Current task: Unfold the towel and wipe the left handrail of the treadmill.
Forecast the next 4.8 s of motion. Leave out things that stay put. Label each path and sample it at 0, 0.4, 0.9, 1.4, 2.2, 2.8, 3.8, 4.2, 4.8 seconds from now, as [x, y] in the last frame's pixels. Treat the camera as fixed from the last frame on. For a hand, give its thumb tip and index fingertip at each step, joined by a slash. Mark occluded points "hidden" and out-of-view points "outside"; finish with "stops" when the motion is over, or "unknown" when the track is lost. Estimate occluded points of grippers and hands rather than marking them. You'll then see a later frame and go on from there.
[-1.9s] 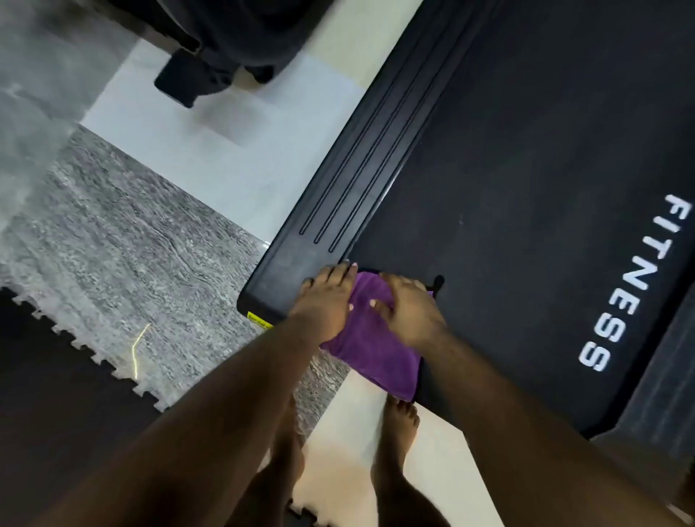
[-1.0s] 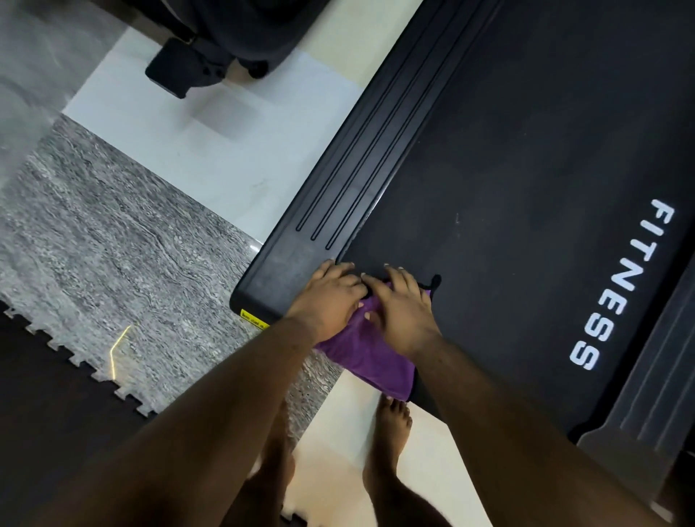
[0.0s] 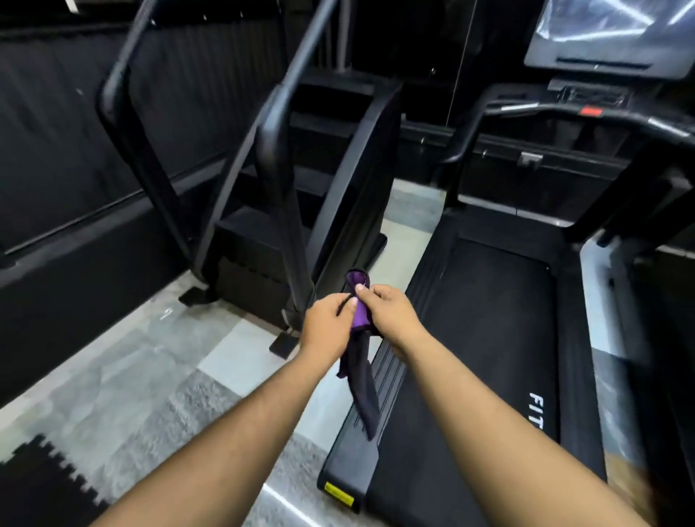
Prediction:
purple and dark grey towel: [359, 339] [350, 307] [331, 261] [293, 238] [411, 153] [453, 154] [451, 148] [459, 157] [455, 145]
left hand: [353, 299]/[360, 304] [347, 280]/[353, 254] [302, 218]/[326, 235] [288, 213]/[291, 219] [407, 134]/[410, 135] [435, 146]/[448, 135] [434, 147]/[454, 133] [437, 141]/[458, 127] [440, 140]/[458, 128]
right hand: [356, 285]/[366, 307] [374, 251]/[365, 263] [350, 203]/[345, 212] [314, 225]/[330, 216] [433, 130]/[445, 122] [434, 156]/[446, 138] [433, 153]/[445, 138] [431, 163]/[438, 149] [442, 146]/[453, 131]

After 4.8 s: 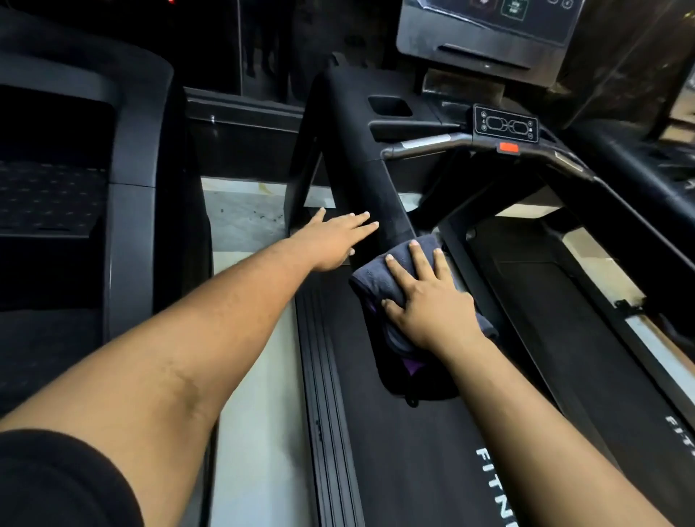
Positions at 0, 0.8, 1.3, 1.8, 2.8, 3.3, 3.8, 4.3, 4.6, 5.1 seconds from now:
purple and dark grey towel: [416, 297] [405, 252] [398, 272] [411, 312] [399, 245] [383, 205] [380, 190] [378, 222] [388, 249] [408, 301]
left hand: [346, 246]/[373, 218] [345, 216]/[369, 188] [339, 244]/[365, 213] [358, 261]/[366, 227] [353, 215]/[369, 189] [340, 180]/[357, 155] [338, 170]/[357, 147] [333, 185]/[350, 159] [341, 202]/[357, 174] [348, 239]/[363, 208]
right hand: [386, 299]/[392, 253] [364, 251]/[373, 211] [356, 307]/[350, 277] [354, 338]/[356, 305] [364, 255]/[368, 212] [354, 210]/[356, 176] [348, 202]/[351, 169] [339, 253]/[339, 237] [352, 266]/[354, 255] [378, 316]/[364, 277]

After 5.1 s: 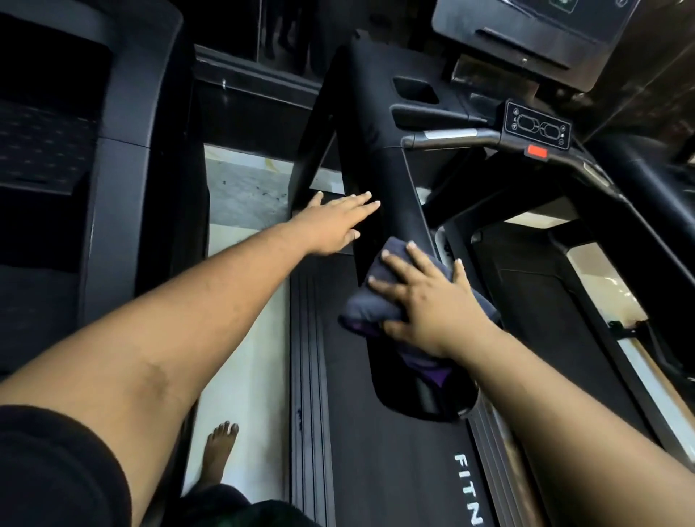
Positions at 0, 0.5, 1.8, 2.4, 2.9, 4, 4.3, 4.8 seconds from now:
purple and dark grey towel: [413, 308] [408, 237] [398, 116] [410, 110] [404, 101] [390, 70] [394, 75] [387, 67]
left hand: [354, 231]/[374, 198] [352, 190]/[374, 160] [393, 91]/[419, 80] [392, 71]/[420, 74] [369, 46]/[411, 65] [374, 25]/[419, 49] [373, 23]/[418, 46] [387, 9]/[423, 32]
right hand: [379, 320]/[368, 275] [379, 225]/[395, 189] [384, 97]/[413, 84] [409, 88]/[447, 92] [407, 83]/[439, 101] [395, 57]/[419, 67] [404, 64]/[429, 70] [394, 58]/[415, 65]

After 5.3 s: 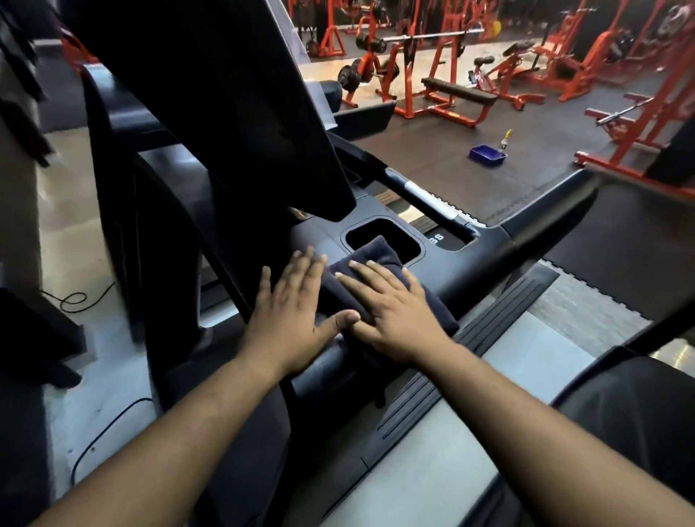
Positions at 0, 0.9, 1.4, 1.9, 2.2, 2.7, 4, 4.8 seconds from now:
purple and dark grey towel: [386, 299] [406, 279] [434, 258] [425, 258] [394, 232] [389, 227] [392, 240] [400, 253]
left hand: [353, 312]/[320, 253] [381, 289]/[337, 237] [381, 282]/[335, 231] [379, 280]/[335, 231] [380, 282]/[335, 232] [379, 283]/[331, 231] [373, 269]/[321, 225] [375, 272]/[328, 227]
right hand: [346, 320]/[340, 275] [378, 282]/[371, 253] [416, 244]/[424, 218] [391, 269]/[393, 239] [370, 222]/[382, 191] [361, 229]/[359, 199] [377, 227]/[368, 213] [375, 266]/[374, 263]

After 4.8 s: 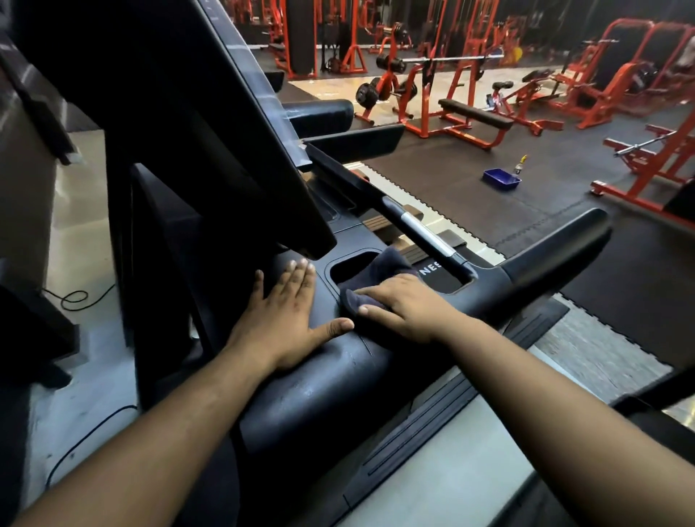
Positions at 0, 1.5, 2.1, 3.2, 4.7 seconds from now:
purple and dark grey towel: [386, 293] [493, 263] [465, 307] [525, 272] [585, 236]
left hand: [350, 320]/[310, 260] [432, 338]/[397, 271] [431, 345]/[408, 276] [511, 313]/[481, 251] [585, 256]/[546, 224]
right hand: [355, 309]/[358, 301] [468, 286]/[494, 254] [429, 322]/[458, 299] [507, 263]/[536, 252] [563, 228]/[585, 217]

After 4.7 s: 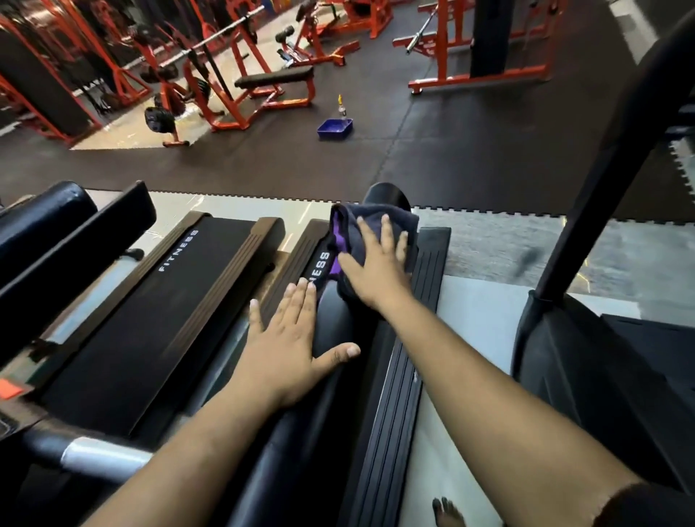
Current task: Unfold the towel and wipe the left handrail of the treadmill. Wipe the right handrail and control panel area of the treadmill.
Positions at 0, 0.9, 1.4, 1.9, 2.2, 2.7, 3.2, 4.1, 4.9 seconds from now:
purple and dark grey towel: [371, 244] [385, 209] [381, 188] [398, 135] [405, 102] [371, 93] [282, 119] [126, 121] [126, 275]
left hand: [352, 345]/[309, 279] [383, 265]/[339, 223] [383, 158]/[362, 174] [385, 124]/[384, 116] [390, 92]/[385, 90] [350, 79]/[348, 86] [256, 115]/[253, 118] [91, 116]/[100, 133] [99, 293]/[126, 318]
right hand: [340, 254]/[360, 219] [369, 216]/[381, 187] [372, 199]/[373, 169] [411, 115]/[426, 92] [415, 86]/[415, 83] [381, 70]/[385, 77] [284, 98]/[283, 99] [95, 106]/[100, 105] [82, 278]/[35, 282]

